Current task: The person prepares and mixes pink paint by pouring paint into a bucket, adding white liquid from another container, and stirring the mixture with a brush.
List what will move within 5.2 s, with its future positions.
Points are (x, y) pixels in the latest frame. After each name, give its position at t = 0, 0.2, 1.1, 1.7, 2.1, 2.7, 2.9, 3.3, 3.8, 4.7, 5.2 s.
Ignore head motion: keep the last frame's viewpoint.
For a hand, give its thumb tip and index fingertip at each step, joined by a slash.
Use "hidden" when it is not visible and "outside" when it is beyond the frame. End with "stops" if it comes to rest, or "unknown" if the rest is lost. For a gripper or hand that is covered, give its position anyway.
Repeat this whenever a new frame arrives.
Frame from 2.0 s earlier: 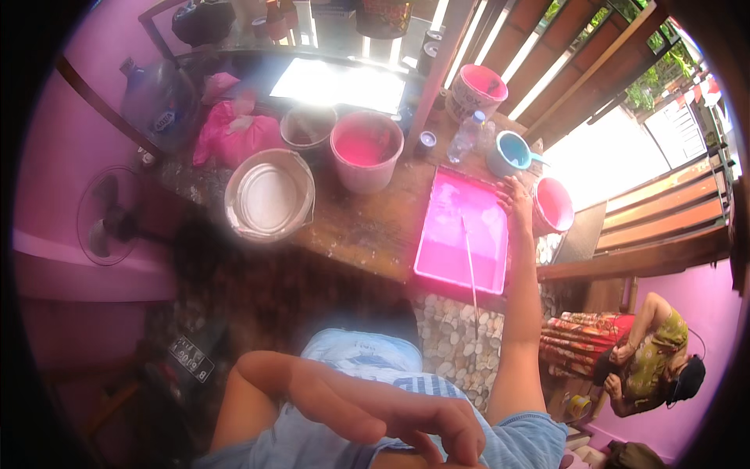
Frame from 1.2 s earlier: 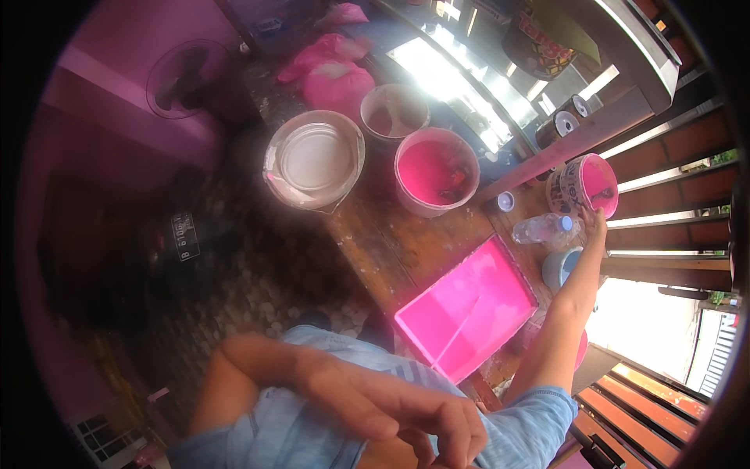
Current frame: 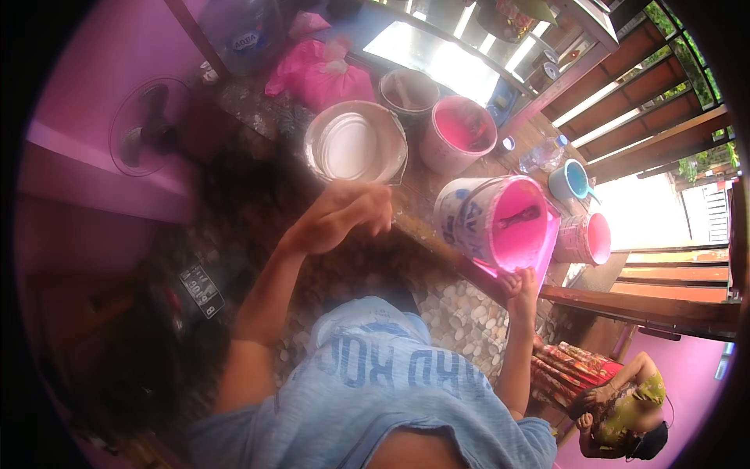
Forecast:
white bucket with pink paint: (495, 223) (468, 212) (467, 209) (469, 202) (467, 204) (468, 206) (468, 206) (467, 207) (466, 209) stops
wide paintbrush: (405, 91) (405, 91) (392, 103) (389, 96) (386, 94) (395, 84) (397, 83) (404, 87) (399, 80) (340, 87) (298, 122)
metal paint scraper with dark handle: (518, 218) (475, 215) (477, 203) stops
left hand: (377, 195)/(370, 222) (383, 109)/(381, 106) (378, 92)/(375, 92) (385, 94)/(353, 94) (382, 89)/(357, 83) (377, 77)/(374, 68) (378, 77)/(376, 66) (386, 72)/(395, 68) (369, 75)/(374, 64) (320, 110)/(321, 126) (281, 148)/(291, 165)
right hand: (522, 266)/(522, 265) (483, 255)/(487, 252) (476, 248)/(482, 248) (496, 231)/(502, 234) (496, 231)/(502, 234) (494, 230)/(502, 233) (494, 229)/(502, 233) (493, 231)/(503, 232) (491, 231)/(502, 232) (513, 213)/(515, 216) (432, 115)/(423, 130)

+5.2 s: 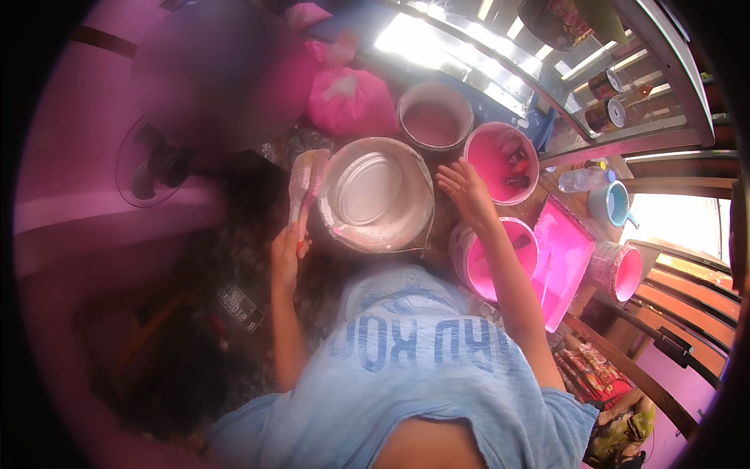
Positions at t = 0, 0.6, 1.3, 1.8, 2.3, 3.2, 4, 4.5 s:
white bucket with pink paint: (490, 258) (490, 258) (490, 258) (490, 258) (490, 258) (490, 258) (465, 260) (428, 365)
teal paint bucket with white interior: (435, 117) (435, 115) (467, 137) (586, 307) (574, 331) (541, 393) (568, 415) (623, 358)
wide paintbrush: (305, 190) (344, 203) (338, 177) (476, 132) (488, 133) (490, 141) (490, 141) hidden
left hand: (292, 221)/(307, 234) (325, 234)/(330, 246) (303, 200)/(316, 218) (436, 140)/(427, 155) (460, 137)/(448, 148) (455, 271)/(456, 252) (435, 272)/(432, 262) (420, 355)/(417, 348)
right hand: (464, 157)/(453, 163) (447, 140)/(444, 142) (497, 192)/(494, 185) (569, 355)/(571, 348) (557, 371)/(557, 364) (523, 415)/(523, 411) (551, 425)/(552, 418) (612, 370)/(609, 365)

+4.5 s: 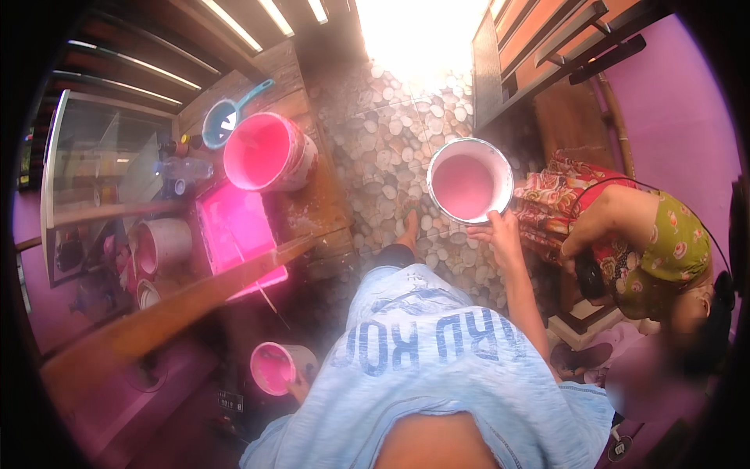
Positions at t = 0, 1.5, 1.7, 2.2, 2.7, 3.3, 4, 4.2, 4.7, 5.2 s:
white bucket with pink paint: (281, 368) (358, 12) (371, 8) outside outside outside outside outside outside (578, 3)
teal paint bucket with white interior: (469, 181) outside outside outside outside outside outside outside (558, 11) (561, 26)
metal paint scraper with dark handle: hidden hidden hidden outside outside outside outside outside outside (582, 7)
left hand: (275, 364)/(281, 358) (367, 25)/(370, 31) (374, 20)/(377, 25) (376, 0)/(377, 6) outside outside outside outside outside (574, 1)/(574, 4)
right hand: (490, 208)/(486, 204) outside outside outside outside outside outside outside/(551, 6) (564, 13)/(565, 19) (563, 29)/(561, 29)

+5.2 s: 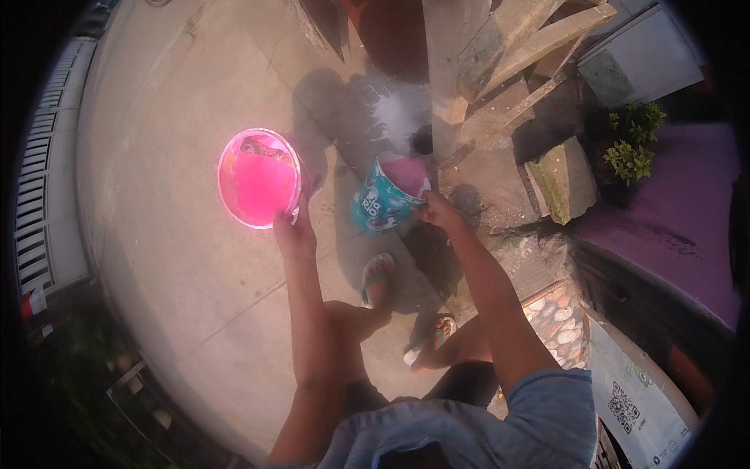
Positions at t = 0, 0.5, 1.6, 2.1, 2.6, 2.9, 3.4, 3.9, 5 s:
white bucket with pink paint: (264, 178) (292, 160) (274, 165) (270, 168) (320, 167) (412, 202) (477, 277) (472, 276) (467, 279)
teal paint bucket with white interior: (391, 192) (383, 170) (369, 149) (382, 174) (530, 244) (546, 301) (552, 347) (539, 356) (539, 356)
metal paint scraper with dark handle: (262, 149) (281, 127) (252, 135) (252, 136) (321, 129) (431, 188) (484, 285) (485, 279) (468, 296)
left hand: (277, 201)/(283, 193) (286, 191)/(306, 182) (264, 196)/(278, 178) (260, 192)/(282, 175) (309, 195)/(327, 185) (392, 228)/(392, 223) (453, 278)/(451, 272) (455, 279)/(448, 280) (462, 247)/(454, 249)
right hand: (422, 194)/(416, 195) (411, 176)/(405, 176) (400, 170)/(398, 167) (414, 182)/(410, 183) (546, 270)/(562, 254) (552, 324)/(566, 317) (551, 365)/(552, 370) (475, 285)/(479, 274) (467, 320)/(470, 309)

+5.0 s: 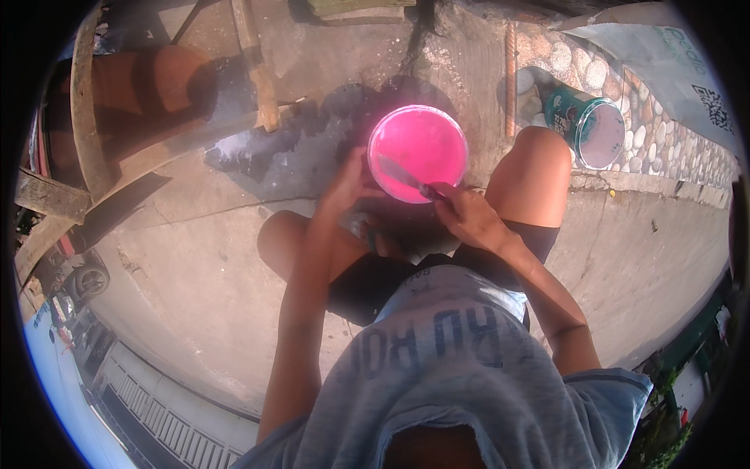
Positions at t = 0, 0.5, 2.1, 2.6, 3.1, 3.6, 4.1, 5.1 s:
metal paint scraper with dark handle: (410, 181) (404, 198) (389, 180) (394, 168) (391, 177) (408, 166) (399, 177) (389, 177)
right hand: (441, 202)/(433, 186) (426, 229)/(425, 205) (399, 216)/(403, 196) (399, 195)/(409, 174) (400, 216)/(400, 197) (425, 189)/(424, 179) (406, 201)/(402, 184) (393, 196)/(391, 179)

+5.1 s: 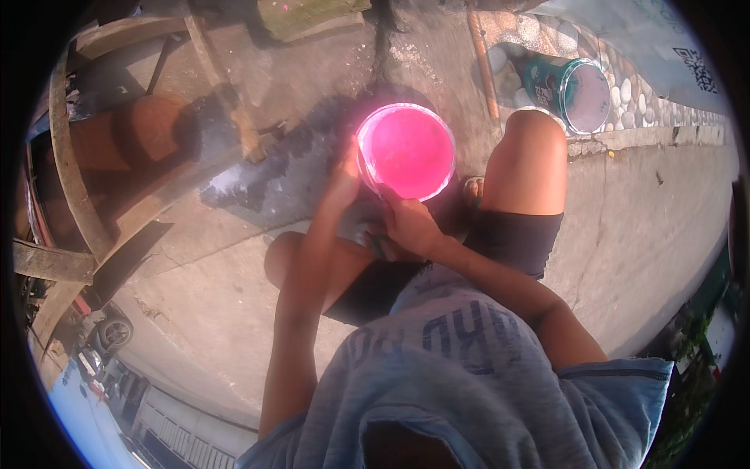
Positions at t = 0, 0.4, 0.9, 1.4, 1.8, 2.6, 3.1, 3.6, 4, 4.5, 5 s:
white bucket with pink paint: (405, 152) (405, 151) (409, 154) (408, 152) (414, 155) (408, 141) (418, 147) (426, 154) (420, 146) stops
metal paint scraper with dark handle: (380, 184) (384, 176) (385, 175) (390, 171) (426, 155) (403, 177) (406, 181) (404, 181) (402, 182) (401, 174) (405, 176)
left hand: (349, 139)/(363, 133) (348, 137)/(360, 135) (355, 140)/(372, 135) (353, 138)/(366, 133) (377, 120)/(375, 119) (346, 126)/(362, 129) (367, 131)/(380, 126) (370, 129)/(386, 127) (364, 138)/(380, 132) stops
right hand: (387, 202)/(382, 186) (391, 193)/(387, 176) (393, 200)/(388, 175) (394, 190)/(388, 175) (444, 179)/(435, 162) (429, 207)/(420, 191) (425, 213)/(416, 190) (413, 208)/(408, 183) (416, 218)/(411, 191) (413, 200)/(407, 189) (420, 208)/(416, 191)

